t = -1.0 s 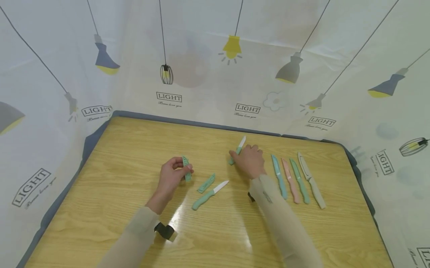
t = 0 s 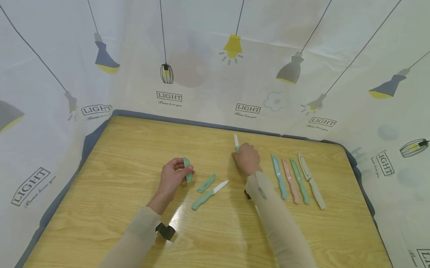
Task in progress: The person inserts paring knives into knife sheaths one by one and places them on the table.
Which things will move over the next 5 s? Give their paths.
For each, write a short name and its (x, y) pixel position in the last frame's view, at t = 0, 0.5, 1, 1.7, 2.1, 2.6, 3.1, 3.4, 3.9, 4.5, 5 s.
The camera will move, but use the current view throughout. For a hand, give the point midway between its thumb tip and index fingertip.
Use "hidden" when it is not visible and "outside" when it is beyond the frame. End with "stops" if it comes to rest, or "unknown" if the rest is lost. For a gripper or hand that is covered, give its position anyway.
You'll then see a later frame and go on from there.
mint green paring knife with white blade: (238, 150) (236, 150) (236, 153) (237, 170) (235, 183) (232, 189) (232, 188) (232, 188) (230, 186) (227, 184) (227, 183)
mint green knife sheath: (188, 169) (189, 170) (193, 169) (199, 168) (201, 165) (203, 164) (205, 165) (205, 165) (205, 165) (206, 165) (208, 167)
left hand: (192, 163) (193, 162) (197, 161) (202, 160) (203, 157) (206, 157) (207, 157) stops
right hand: (237, 153) (237, 157) (238, 157) (236, 172) (236, 185) (235, 189) (234, 188) (233, 188) (230, 185) (227, 182) (227, 181)

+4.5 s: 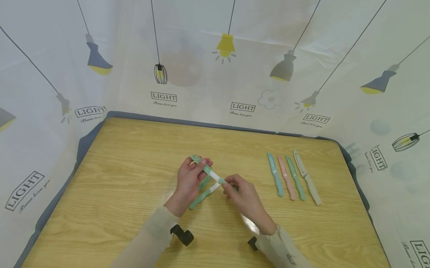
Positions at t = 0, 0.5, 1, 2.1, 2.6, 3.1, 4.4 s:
mint green paring knife with white blade: (223, 182) (223, 182) (223, 179) (222, 179) (222, 179) (240, 172) (263, 170)
mint green knife sheath: (202, 165) (204, 166) (202, 164) (209, 168) (209, 168) (231, 160) (260, 160)
left hand: (205, 158) (205, 158) (205, 157) (210, 161) (212, 161) (199, 158) (191, 160)
right hand: (223, 181) (223, 180) (224, 180) (224, 180) (227, 181) (242, 175) (263, 176)

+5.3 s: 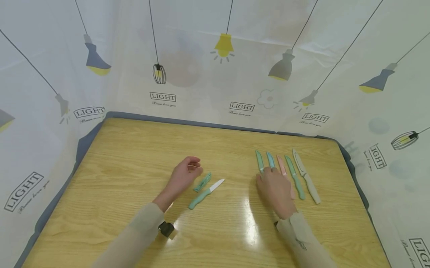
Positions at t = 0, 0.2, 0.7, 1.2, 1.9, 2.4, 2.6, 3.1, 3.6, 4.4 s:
mint green paring knife with white blade: (206, 193) (206, 193) (206, 193) (206, 193) (206, 193) (206, 193) (206, 193) (209, 193) (222, 191) (224, 194)
mint green knife sheath: (203, 182) (203, 182) (206, 179) (203, 177) (199, 173) (190, 167) (188, 168) stops
left hand: (202, 163) (207, 167) (208, 173) (205, 177) (202, 171) (194, 162) (191, 162) stops
right hand: (260, 173) (256, 172) (251, 177) (249, 178) (238, 181) (219, 184) (209, 188) (204, 197) (218, 197) (223, 188)

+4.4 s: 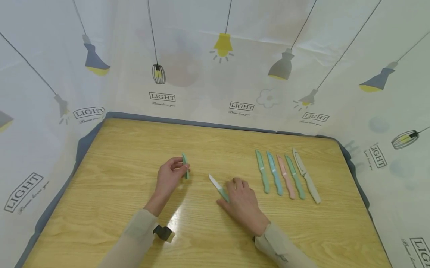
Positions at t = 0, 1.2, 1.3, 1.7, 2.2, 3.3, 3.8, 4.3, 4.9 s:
mint green paring knife with white blade: (224, 194) (228, 191) (230, 190) (236, 189) (235, 187) (226, 188) (225, 188) (223, 187) (222, 184)
mint green knife sheath: (185, 166) (189, 167) (189, 168) (190, 168) (193, 167) (200, 164) (200, 165) (203, 167) (205, 167)
left hand: (189, 160) (193, 160) (193, 160) (195, 160) (196, 159) (202, 157) (203, 158) (206, 161) (209, 162)
right hand: (223, 188) (229, 190) (231, 189) (237, 189) (235, 187) (226, 188) (224, 187) (222, 187) (221, 184)

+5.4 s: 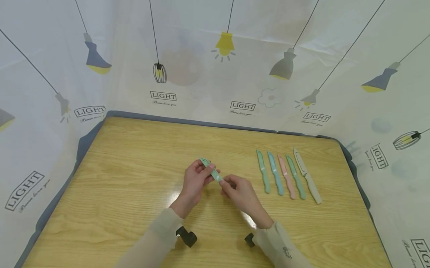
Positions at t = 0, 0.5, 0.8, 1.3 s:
mint green paring knife with white blade: (222, 182) (225, 180) (240, 172) (250, 169)
mint green knife sheath: (211, 169) (213, 168) (234, 159) (248, 158)
left hand: (213, 162) (213, 162) (209, 161) (203, 162)
right hand: (221, 181) (226, 179) (240, 173) (250, 174)

